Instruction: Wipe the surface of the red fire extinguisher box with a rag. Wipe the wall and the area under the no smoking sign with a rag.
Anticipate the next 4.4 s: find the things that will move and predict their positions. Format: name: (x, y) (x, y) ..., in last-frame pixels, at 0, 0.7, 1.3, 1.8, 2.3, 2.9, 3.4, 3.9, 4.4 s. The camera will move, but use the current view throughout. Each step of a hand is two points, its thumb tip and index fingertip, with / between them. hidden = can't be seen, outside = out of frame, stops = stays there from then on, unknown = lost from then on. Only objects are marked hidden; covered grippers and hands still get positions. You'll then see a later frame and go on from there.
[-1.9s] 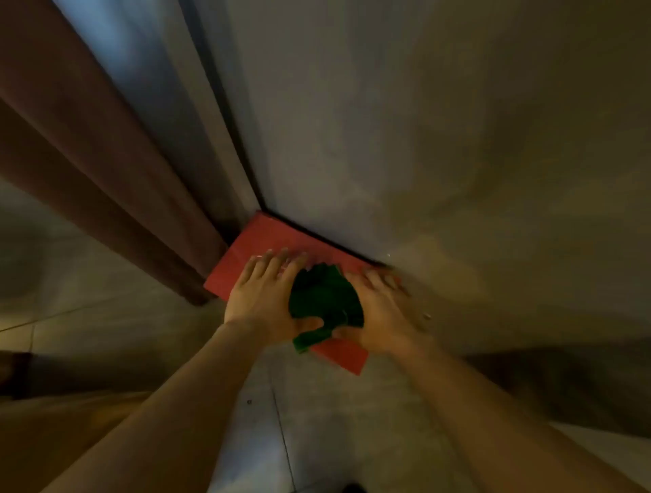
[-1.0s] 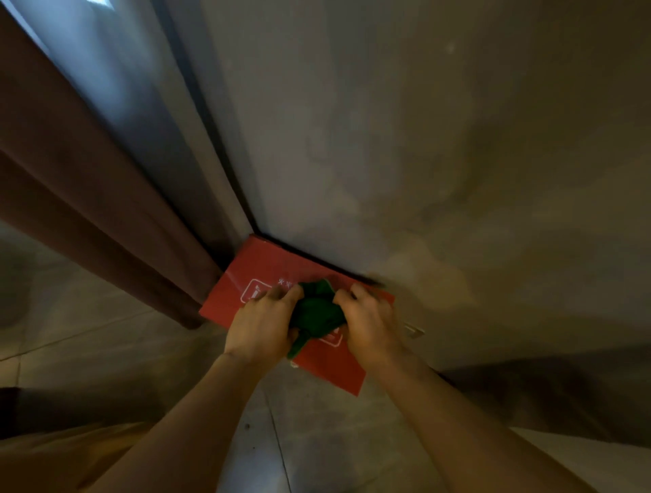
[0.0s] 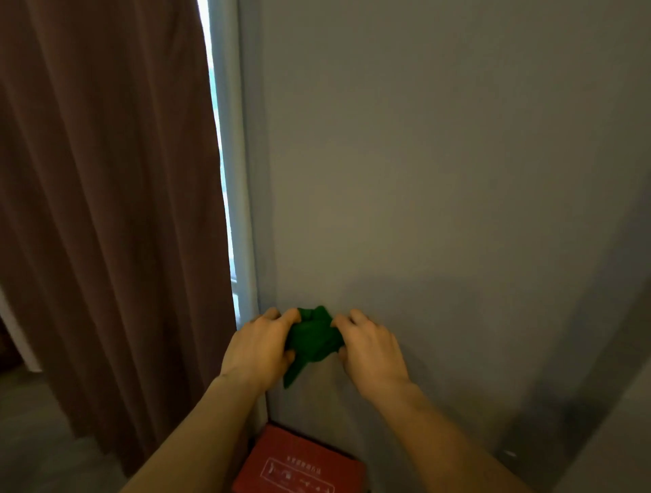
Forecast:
green rag: (311, 338) (419, 334) outside outside outside outside outside outside outside
left hand: (294, 348)/(298, 319) (391, 341)/(397, 306) outside outside outside outside outside outside outside
right hand: (348, 340)/(335, 324) (472, 347)/(455, 318) outside outside outside outside outside outside outside

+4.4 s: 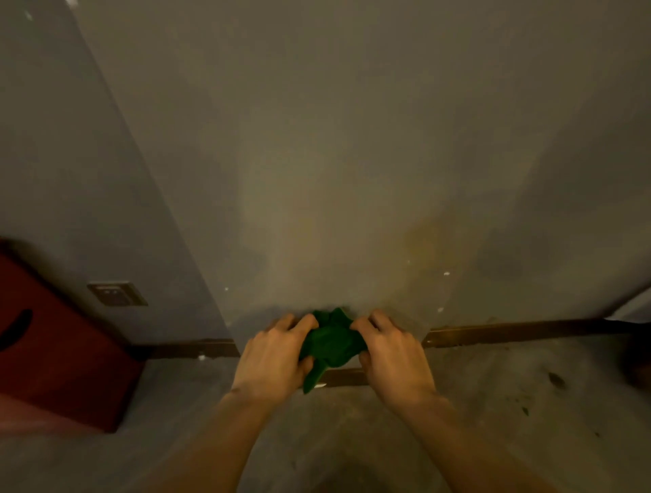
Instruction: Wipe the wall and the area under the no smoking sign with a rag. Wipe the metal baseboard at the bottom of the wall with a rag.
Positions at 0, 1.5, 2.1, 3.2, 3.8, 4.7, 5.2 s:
green rag: (333, 342) (310, 397) (322, 409) (295, 401) (305, 398) (364, 392) (365, 396)
left hand: (313, 358)/(317, 326) (319, 410)/(302, 397) (313, 429)/(298, 391) (321, 435)/(290, 400) (322, 438)/(289, 401) (322, 436)/(289, 398) (332, 433)/(314, 390)
right hand: (364, 347)/(350, 324) (297, 422)/(311, 372) (337, 421)/(315, 388) (301, 407)/(291, 393) (320, 399)/(313, 387) (378, 404)/(365, 388) (380, 408)/(359, 376)

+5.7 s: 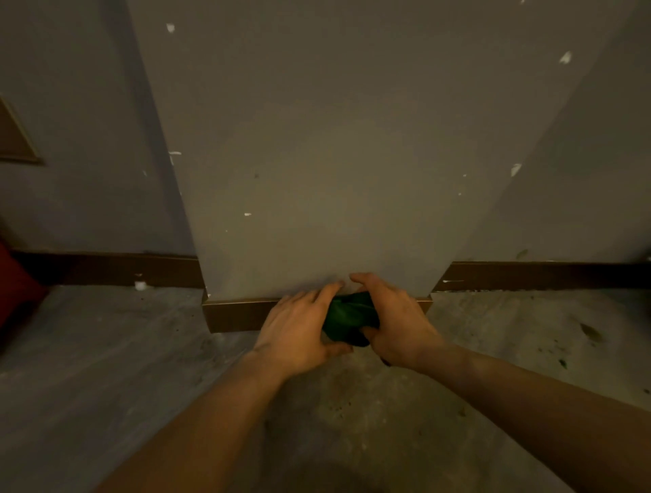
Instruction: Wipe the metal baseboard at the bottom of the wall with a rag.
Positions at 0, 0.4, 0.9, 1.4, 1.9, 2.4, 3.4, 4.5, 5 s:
green rag: (350, 318) (357, 287) (419, 232) (524, 256) (517, 288) (477, 305) (468, 291) (467, 291) (492, 290)
left hand: (355, 345)/(342, 280) (351, 302)/(351, 262) (412, 246)/(412, 206) (520, 272)/(511, 237) (509, 299)/(504, 273) (479, 314)/(470, 289) (489, 339)/(446, 299) (491, 339)/(456, 299) (490, 338)/(456, 298)
right hand: (363, 329)/(352, 275) (370, 300)/(358, 260) (429, 249)/(419, 205) (528, 270)/(523, 233) (522, 301)/(517, 271) (485, 314)/(473, 291) (480, 311)/(467, 284) (484, 296)/(471, 287) (510, 308)/(501, 286)

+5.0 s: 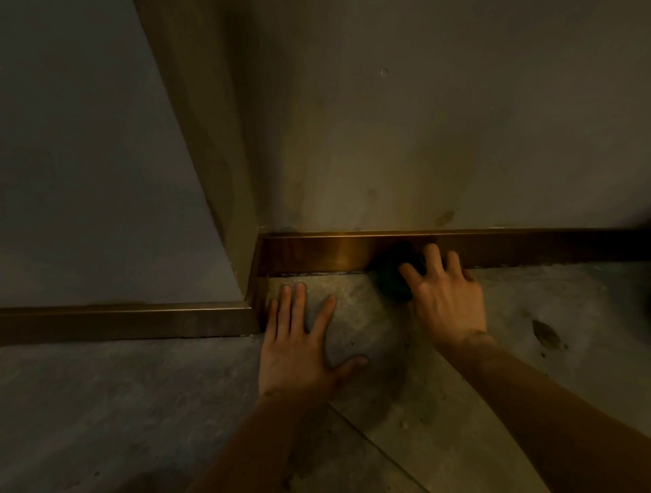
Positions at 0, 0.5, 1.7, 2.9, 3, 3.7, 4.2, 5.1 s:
green rag: (397, 273) (381, 304) (322, 279) hidden hidden outside outside outside
left hand: (365, 356)/(332, 290) (369, 344)/(347, 263) (281, 290)/(284, 234) unknown
right hand: (419, 303)/(411, 268) (394, 327)/(407, 277) (338, 307)/(325, 222) unknown

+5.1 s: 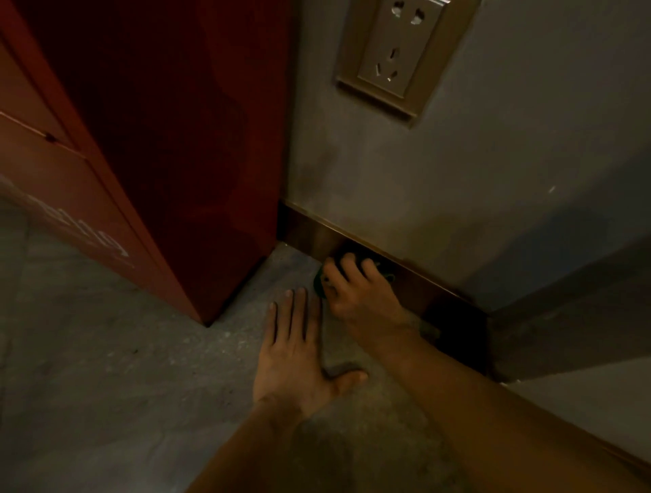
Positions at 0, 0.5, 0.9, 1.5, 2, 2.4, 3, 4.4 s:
green rag: (341, 276) (342, 276) (362, 282) (404, 301) (430, 308) (411, 318) (373, 370) (384, 309)
left hand: (366, 369)/(314, 298) (365, 366)/(316, 297) (365, 368)/(316, 297) (363, 370)/(317, 297) (363, 371)/(316, 296) (370, 381)/(326, 293) (400, 434)/(362, 311) (399, 410)/(355, 325)
right hand: (335, 285)/(336, 278) (343, 286)/(342, 274) (363, 300)/(364, 289) (407, 327)/(401, 308) (419, 330)/(412, 310) (394, 344)/(379, 313) (377, 404)/(362, 328) (405, 325)/(394, 307)

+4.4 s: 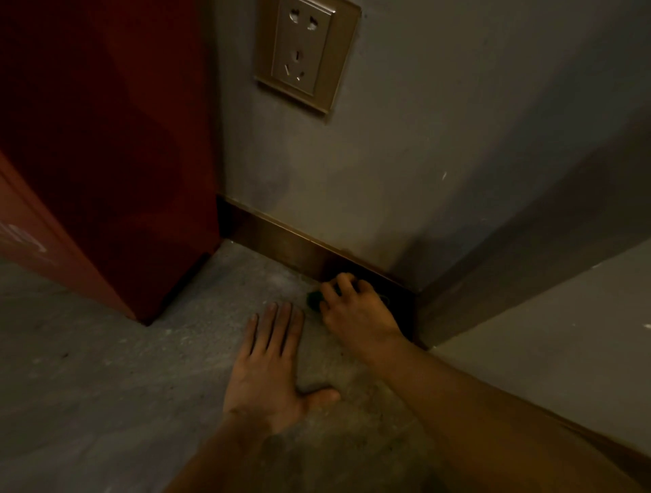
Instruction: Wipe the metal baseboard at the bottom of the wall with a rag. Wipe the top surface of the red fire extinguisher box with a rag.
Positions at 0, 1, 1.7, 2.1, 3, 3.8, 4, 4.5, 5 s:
green rag: (325, 297) (310, 296) (289, 292) (317, 325) (388, 410) hidden hidden hidden hidden
left hand: (340, 389)/(299, 315) (338, 388)/(297, 318) (320, 371)/(274, 306) (327, 371)/(292, 250) (347, 394)/(363, 356) unknown
right hand: (344, 310)/(336, 294) (331, 316)/(321, 283) (302, 313)/(303, 266) (335, 328)/(337, 270) (424, 416)/(406, 366) unknown

